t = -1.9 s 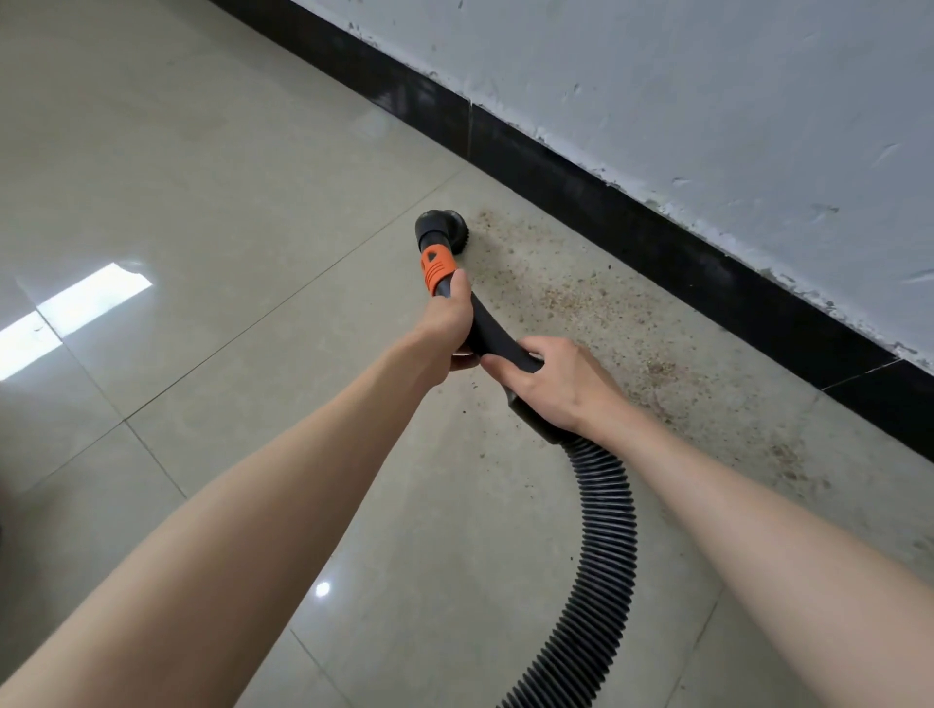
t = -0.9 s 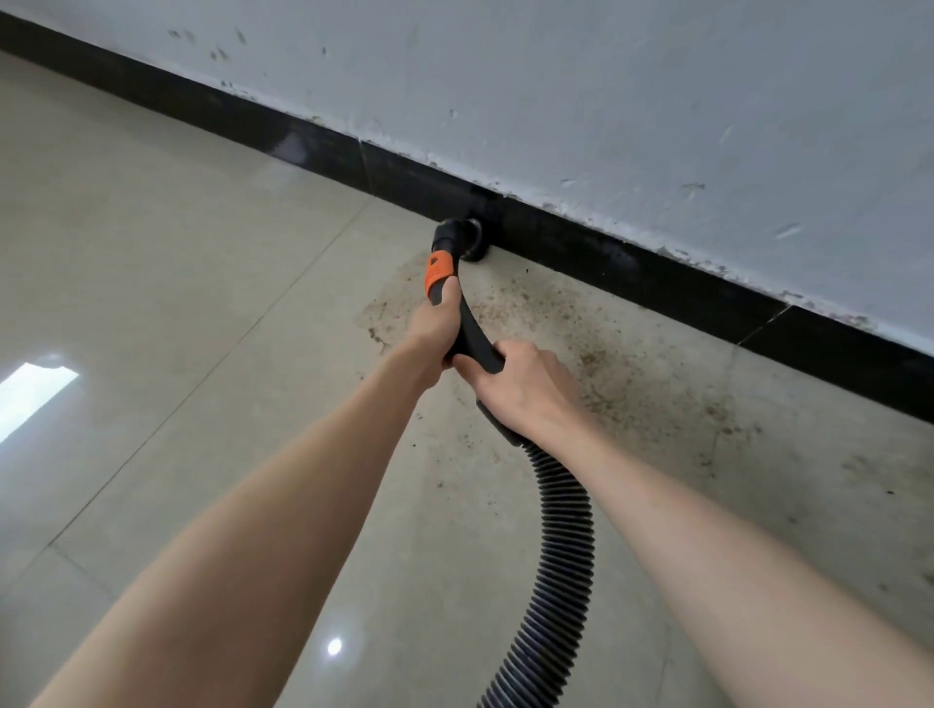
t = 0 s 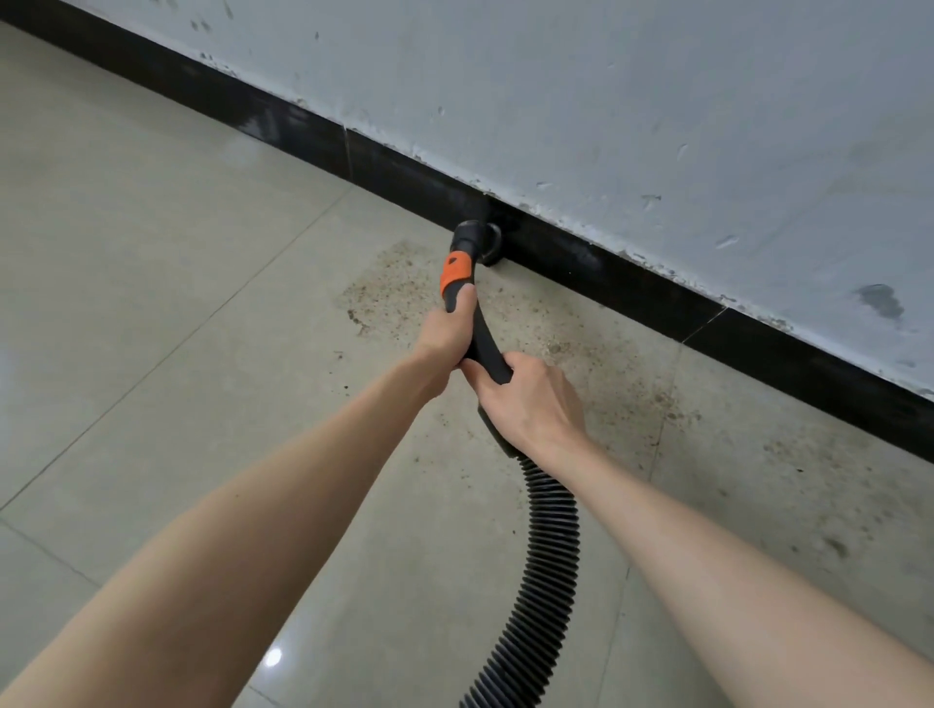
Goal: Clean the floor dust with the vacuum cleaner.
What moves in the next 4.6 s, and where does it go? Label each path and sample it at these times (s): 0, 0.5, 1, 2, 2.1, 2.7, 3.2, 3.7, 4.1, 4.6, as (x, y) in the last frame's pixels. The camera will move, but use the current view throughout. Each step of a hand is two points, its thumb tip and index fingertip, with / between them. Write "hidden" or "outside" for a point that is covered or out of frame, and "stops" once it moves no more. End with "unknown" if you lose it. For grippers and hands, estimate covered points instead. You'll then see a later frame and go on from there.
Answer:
black and orange vacuum wand with brush nozzle and hose: (487, 352) (372, 315) (390, 332) (540, 405) (534, 401) (370, 351) (354, 354) (409, 375) (464, 393) (540, 413)
left hand: (470, 286)/(472, 320) (354, 252)/(357, 291) (371, 263)/(378, 302) (538, 323)/(532, 362) (532, 318)/(528, 355) (344, 269)/(353, 307) (335, 277)/(339, 311) (399, 295)/(398, 330) (460, 308)/(453, 347) (540, 331)/(534, 368)
right hand: (461, 353)/(487, 385) (349, 315)/(376, 349) (365, 337)/(391, 372) (530, 412)/(537, 440) (523, 407)/(529, 437) (351, 359)/(376, 391) (334, 361)/(359, 395) (394, 385)/(408, 415) (453, 400)/(463, 431) (533, 422)/(536, 452)

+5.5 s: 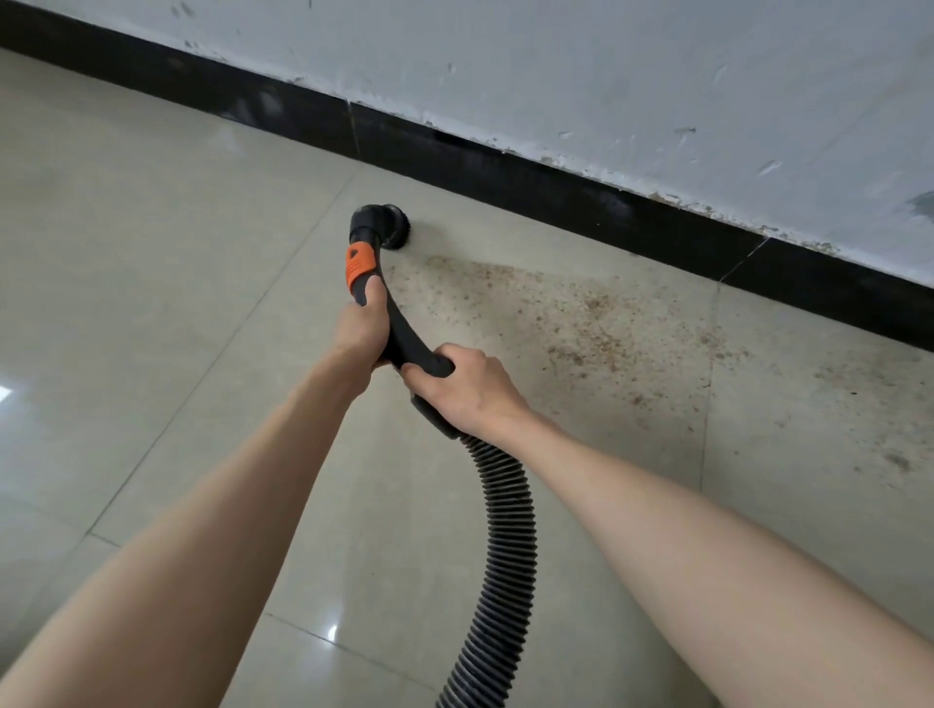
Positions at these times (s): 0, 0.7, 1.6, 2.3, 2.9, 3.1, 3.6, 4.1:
black and orange vacuum wand with brush nozzle and hose: (407, 345) (384, 368) (526, 370) (639, 378) (584, 365) (501, 366) (388, 386) (413, 395)
left hand: (378, 278)/(389, 307) (354, 300)/(366, 335) (496, 296)/(489, 339) (620, 297)/(605, 342) (561, 281)/(543, 325) (463, 274)/(452, 315) (330, 303)/(337, 342) (367, 311)/(373, 349)
right hand: (401, 364)/(429, 384) (375, 389)/(405, 415) (531, 391)/(552, 417) (645, 388)/(654, 420) (590, 371)/(594, 401) (501, 378)/(524, 399) (387, 409)/(420, 426) (412, 429)/(454, 446)

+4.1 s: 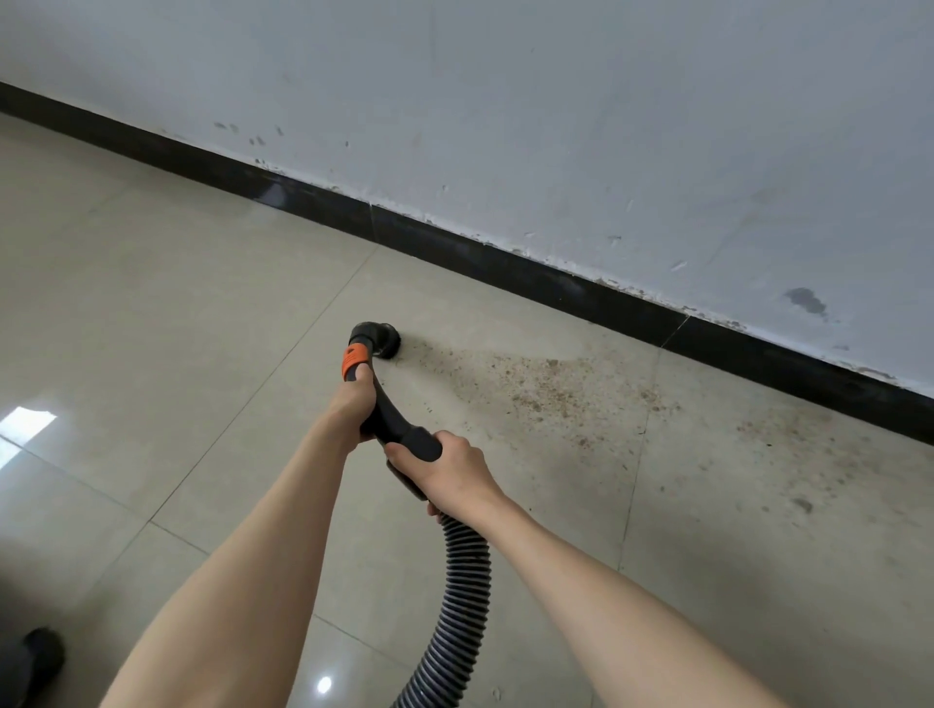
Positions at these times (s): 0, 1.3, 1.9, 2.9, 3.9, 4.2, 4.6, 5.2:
black and orange vacuum wand with brush nozzle and hose: (394, 425) (549, 446) (558, 441) (377, 478) (428, 465) (461, 471) (521, 483) (591, 486)
left hand: (367, 365)/(371, 392) (531, 382)/(525, 412) (541, 375)/(534, 405) (350, 422)/(354, 443) (412, 407)/(411, 428) (448, 410)/(444, 434) (508, 419)/(506, 444) (573, 410)/(569, 440)
right hand: (386, 445)/(417, 460) (553, 473)/(569, 500) (556, 467)/(571, 495) (376, 509)/(411, 523) (429, 493)/(462, 517) (459, 500)/(489, 525) (525, 517)/(551, 547) (590, 515)/(608, 554)

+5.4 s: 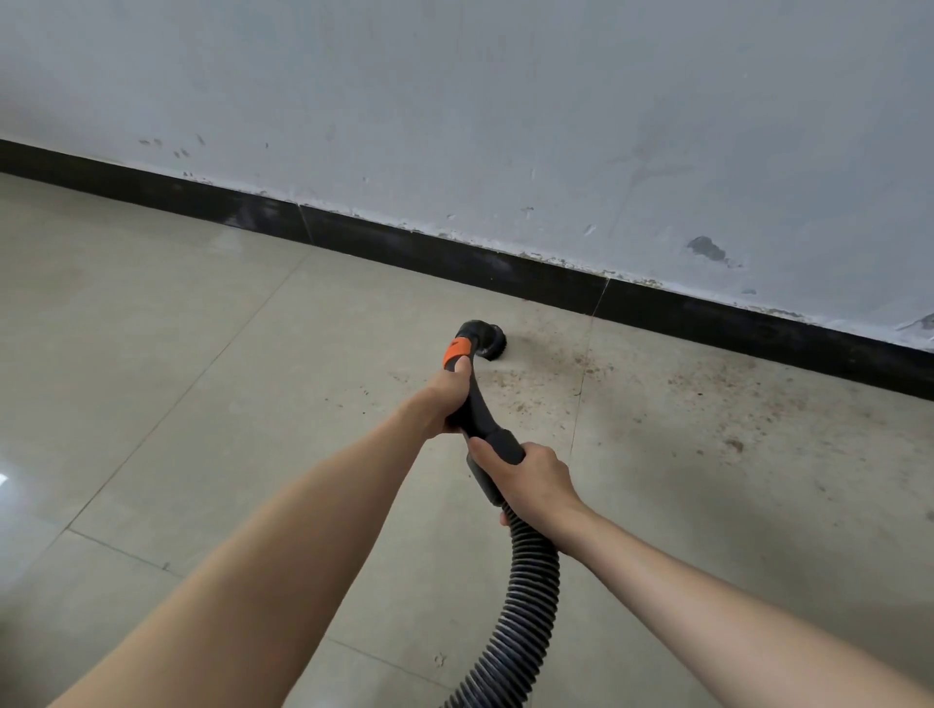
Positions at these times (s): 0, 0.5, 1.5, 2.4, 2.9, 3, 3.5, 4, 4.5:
black and orange vacuum wand with brush nozzle and hose: (482, 420) (351, 429) (374, 509) (391, 519) (390, 557) (394, 569) (391, 557) (320, 573) (406, 548)
left hand: (463, 357)/(466, 390) (332, 374)/(334, 397) (346, 448)/(352, 468) (362, 462)/(367, 483) (369, 483)/(372, 510) (375, 499)/(379, 522) (369, 494)/(377, 516) (288, 515)/(299, 537) (382, 485)/(396, 511)
right hand: (471, 440)/(494, 478) (345, 449)/(384, 468) (371, 535)/(404, 548) (367, 535)/(405, 546) (388, 597)/(422, 602) (394, 612)/(430, 627) (379, 569)/(415, 606) (312, 588)/(358, 624) (388, 562)/(428, 599)

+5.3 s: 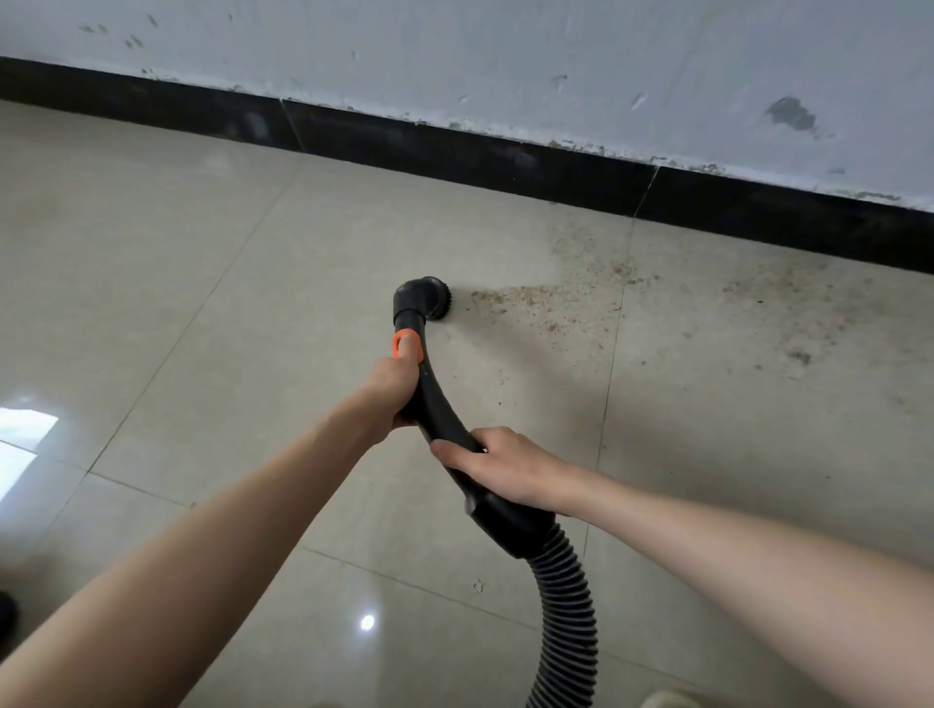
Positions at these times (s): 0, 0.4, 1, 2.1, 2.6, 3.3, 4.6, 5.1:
black and orange vacuum wand with brush nozzle and hose: (442, 422) (497, 411) (542, 388) (426, 498) (478, 483) (571, 458) (526, 531) (602, 520)
left hand: (412, 336)/(426, 371) (480, 321)/(487, 363) (530, 298)/(526, 344) (394, 409)/(406, 434) (447, 385)/(460, 417) (552, 364)/(547, 399) (495, 442)/(503, 471) (582, 414)/(579, 447)
right hand: (429, 440)/(460, 472) (488, 424)/(518, 468) (528, 396)/(555, 445) (416, 536)/(467, 555) (467, 511)/(505, 548) (560, 480)/(593, 526) (531, 580)/(571, 610) (600, 551)/(622, 584)

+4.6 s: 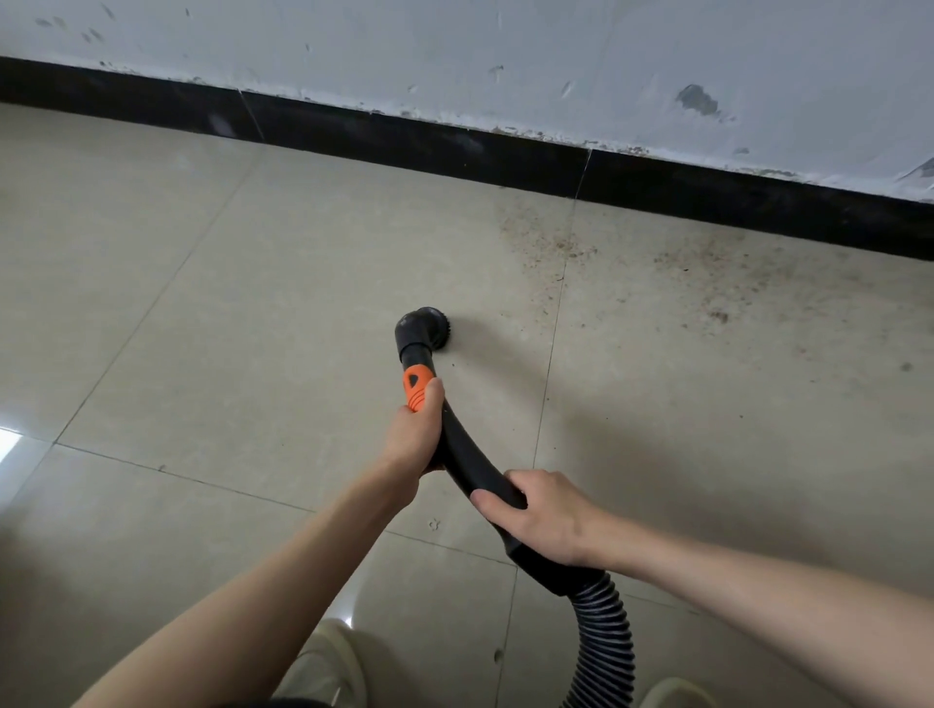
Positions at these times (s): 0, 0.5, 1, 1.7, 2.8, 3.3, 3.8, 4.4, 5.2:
black and orange vacuum wand with brush nozzle and hose: (467, 457) (533, 445) (483, 455) (522, 517) (578, 569) (519, 478) (550, 436) (625, 544) (748, 577)
left hand: (441, 385)/(449, 412) (517, 357)/(517, 389) (464, 372)/(465, 399) (513, 435)/(509, 467) (579, 467)/(561, 482) (496, 379)/(494, 406) (507, 330)/(504, 362) (532, 497)/(541, 514) (690, 490)/(696, 513)
right hand: (467, 491)/(504, 515) (528, 465)/(549, 495) (491, 490)/(520, 508) (504, 525)/(516, 533) (530, 425)/(559, 442) (539, 445)/(539, 486) (551, 463)/(567, 467) (662, 582)/(691, 594) (759, 650)/(788, 645)

